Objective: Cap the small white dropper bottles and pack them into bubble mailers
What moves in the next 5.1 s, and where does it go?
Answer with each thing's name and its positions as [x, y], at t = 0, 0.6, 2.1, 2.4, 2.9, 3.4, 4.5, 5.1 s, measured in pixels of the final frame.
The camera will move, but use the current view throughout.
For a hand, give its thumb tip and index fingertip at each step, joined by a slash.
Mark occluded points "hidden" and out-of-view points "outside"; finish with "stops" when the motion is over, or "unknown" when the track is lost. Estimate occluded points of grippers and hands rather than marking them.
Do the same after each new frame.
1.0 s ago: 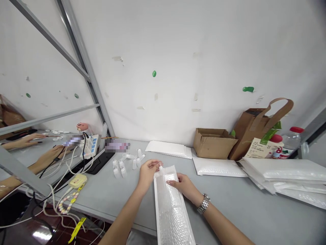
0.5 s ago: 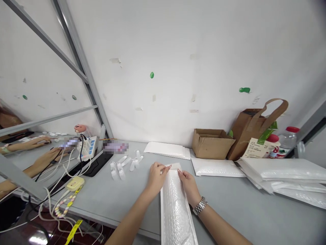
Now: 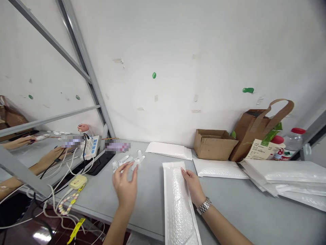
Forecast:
white bubble mailer: [179, 208] [178, 206] [177, 207] [177, 204] [179, 200] [180, 199] [176, 196] [175, 196]
small white dropper bottle: hidden hidden [142, 157] [170, 163] [164, 159] [168, 161] hidden hidden
left hand: [138, 168]/[135, 163] [123, 168]/[120, 166] [150, 151]/[150, 152] [171, 156]/[173, 159] [170, 161]/[167, 156] [171, 161]/[171, 159] [179, 168]/[179, 165] [174, 166]/[175, 160]
right hand: [181, 169]/[183, 178] [179, 169]/[181, 179] [180, 169]/[183, 178] [178, 169]/[180, 177] [181, 166]/[180, 174] [182, 166]/[178, 169] [189, 160]/[187, 164] [187, 162]/[183, 167]

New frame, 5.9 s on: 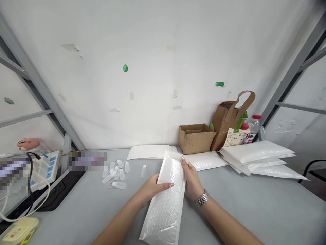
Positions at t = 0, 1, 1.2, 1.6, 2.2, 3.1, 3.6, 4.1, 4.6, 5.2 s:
white bubble mailer: [166, 201] [161, 204] [160, 204] [222, 148] [202, 156] stops
white bubble mailer: [150, 151] [150, 151] [150, 151] [150, 151] [150, 151] [151, 141] [167, 237] [165, 222] [164, 212] [160, 226]
small white dropper bottle: [119, 185] [119, 185] [119, 185] [119, 185] [119, 185] [119, 185] [119, 185] [119, 185] [115, 182] [135, 177]
left hand: [172, 182]/[170, 174] [172, 183]/[171, 180] [170, 177]/[169, 180] [149, 160]/[147, 154] [149, 163]/[144, 155] [147, 163]/[141, 156] [174, 203]/[173, 199] [121, 182]/[113, 189] [120, 184]/[116, 189] [142, 178]/[139, 174]
right hand: [181, 158]/[176, 161] [175, 164]/[169, 163] [176, 163]/[173, 158] [219, 154]/[221, 146] [171, 166]/[170, 156] [169, 149]/[170, 153] [195, 208]/[191, 188] unknown

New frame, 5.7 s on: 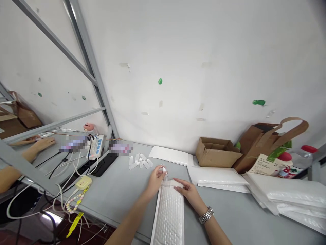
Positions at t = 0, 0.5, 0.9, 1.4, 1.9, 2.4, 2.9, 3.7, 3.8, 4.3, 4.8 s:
white bubble mailer: [169, 216] [172, 221] [173, 224] [176, 220] [173, 218] [170, 219] [171, 218] [175, 214] stops
small white dropper bottle: [160, 170] [160, 170] [160, 170] [160, 170] [161, 168] [172, 171] [174, 171] hidden hidden hidden hidden
small white dropper bottle: hidden hidden hidden hidden hidden hidden hidden hidden hidden [144, 157] [173, 173]
left hand: [168, 172]/[165, 168] [171, 176]/[169, 172] [170, 178]/[168, 169] [174, 184]/[175, 187] [164, 170]/[161, 168] [177, 173]/[176, 169] [178, 175]/[175, 167] [148, 164]/[146, 161] [148, 164]/[145, 161] [147, 165]/[146, 159] [178, 175]/[175, 172]
right hand: [175, 187]/[173, 179] [176, 188]/[174, 184] [173, 197]/[174, 196] [176, 188]/[175, 189] [178, 184]/[180, 188] [175, 187]/[176, 188] [175, 187]/[176, 188] [176, 187]/[180, 188] [176, 187]/[180, 189] [177, 184]/[177, 189] [178, 183]/[176, 186]

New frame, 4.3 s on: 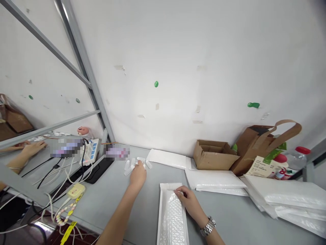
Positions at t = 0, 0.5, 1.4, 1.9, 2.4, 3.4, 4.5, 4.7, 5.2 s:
white bubble mailer: [172, 218] [174, 219] [172, 212] [172, 215] [245, 180] [222, 176] stops
white bubble mailer: [169, 159] [169, 159] [169, 159] [169, 159] [169, 159] hidden [163, 214] [166, 213] [168, 216]
small white dropper bottle: [141, 161] [170, 178] hidden hidden hidden hidden hidden hidden hidden
left hand: [144, 170]/[143, 163] [175, 180]/[172, 176] [182, 210]/[184, 197] [183, 198]/[186, 198] [169, 164]/[168, 154] [164, 174]/[163, 174] [171, 176]/[169, 167] [172, 175]/[168, 169] [171, 177]/[168, 166]
right hand: [175, 189]/[175, 194] [176, 188]/[173, 192] [188, 183]/[190, 174] [194, 190]/[187, 186] [231, 190]/[228, 179] unknown

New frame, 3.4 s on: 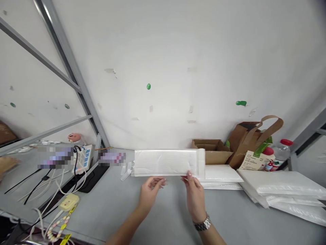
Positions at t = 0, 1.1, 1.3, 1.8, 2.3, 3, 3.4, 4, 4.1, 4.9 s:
white bubble mailer: hidden [162, 217] [165, 216] [168, 218] [168, 220] [170, 221] [171, 221] [175, 220] [174, 219] [173, 218]
small white dropper bottle: hidden [136, 172] [136, 172] [136, 172] [136, 172] [136, 172] [136, 172] [136, 172] [136, 172] [166, 173]
left hand: [161, 177]/[160, 176] [168, 178]/[166, 169] [169, 176]/[165, 171] [168, 178]/[165, 168] [168, 181]/[166, 171] [171, 182]/[169, 174] [171, 181]/[171, 177] [171, 182]/[173, 186] [157, 174]/[157, 173] [166, 172]/[163, 164]

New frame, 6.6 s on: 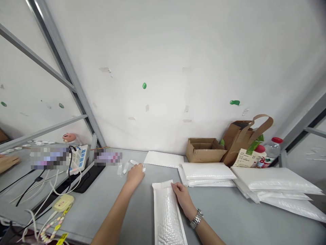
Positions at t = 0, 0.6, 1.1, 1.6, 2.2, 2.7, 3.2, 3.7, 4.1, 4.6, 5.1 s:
white bubble mailer: [168, 216] [170, 217] [173, 215] [170, 210] [168, 217] [168, 218] [167, 218] [183, 210] [222, 171] [216, 167] [215, 174]
white bubble mailer: [164, 159] [164, 159] [164, 159] [164, 159] [164, 159] [164, 159] [164, 159] [164, 159] [164, 159] [166, 158] [153, 145]
small white dropper bottle: [143, 169] [162, 178] hidden hidden hidden hidden hidden hidden hidden hidden hidden
left hand: [141, 173]/[143, 167] [166, 182]/[164, 173] [167, 185]/[166, 180] [171, 191]/[167, 178] [175, 201]/[176, 195] [179, 202]/[179, 195] [178, 200]/[178, 195] [176, 185]/[173, 174] [163, 164]/[159, 153] [163, 163]/[163, 157] [148, 154]/[150, 153]
right hand: [172, 182]/[175, 192] [173, 182]/[174, 191] [179, 178]/[180, 189] [184, 177]/[180, 184] [182, 191]/[176, 187] [182, 190]/[177, 183] [184, 189]/[185, 196] [202, 188]/[205, 193] [226, 175]/[219, 166] [190, 175]/[188, 165] [181, 183]/[176, 182]

